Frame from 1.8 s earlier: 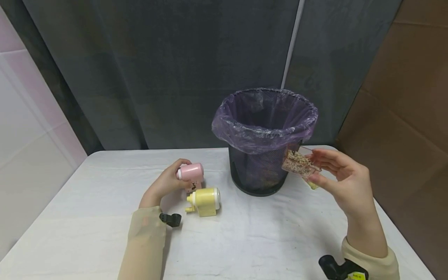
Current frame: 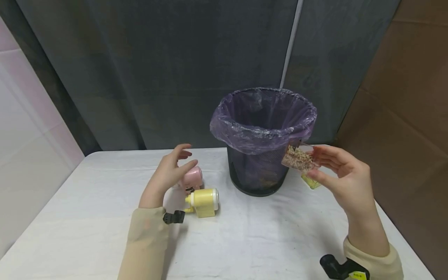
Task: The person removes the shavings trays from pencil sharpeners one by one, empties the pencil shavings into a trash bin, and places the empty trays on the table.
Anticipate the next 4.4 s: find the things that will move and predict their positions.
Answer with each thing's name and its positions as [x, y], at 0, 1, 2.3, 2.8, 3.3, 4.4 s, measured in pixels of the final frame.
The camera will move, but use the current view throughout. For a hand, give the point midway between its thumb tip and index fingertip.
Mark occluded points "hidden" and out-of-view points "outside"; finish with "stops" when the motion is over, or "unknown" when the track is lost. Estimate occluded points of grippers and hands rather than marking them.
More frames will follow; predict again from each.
clear pink shavings tray: [299, 157] [308, 138] [305, 122] [304, 108] [300, 102] [294, 98]
left hand: [185, 153] [214, 122] [224, 124] stops
right hand: [300, 160] [309, 142] [305, 124] [303, 113] [296, 105] [287, 98]

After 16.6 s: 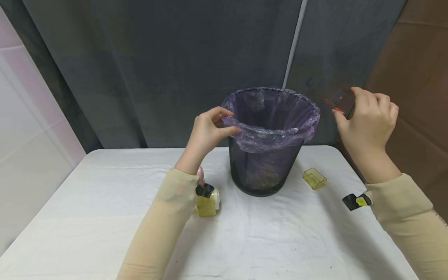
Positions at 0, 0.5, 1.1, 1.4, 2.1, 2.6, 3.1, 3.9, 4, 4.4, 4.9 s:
clear pink shavings tray: [338, 99] [343, 112] [354, 129] [355, 135] [354, 149] [349, 157] [343, 164] [340, 172] [340, 173] [336, 176] [334, 178]
right hand: [333, 99] [335, 113] [346, 128] [347, 137] [347, 150] [343, 158] [338, 165] [335, 174] [335, 175] [332, 178] [329, 180]

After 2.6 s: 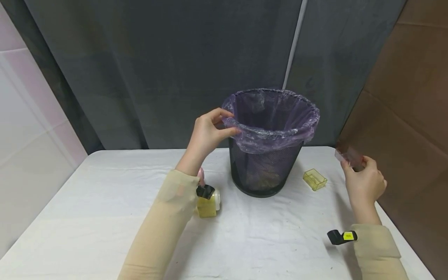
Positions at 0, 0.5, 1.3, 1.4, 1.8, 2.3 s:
clear pink shavings tray: [349, 158] [344, 164] [341, 172] [340, 174] [337, 177] [334, 179]
right hand: [343, 159] [338, 166] [336, 174] [335, 175] [332, 179] [330, 181]

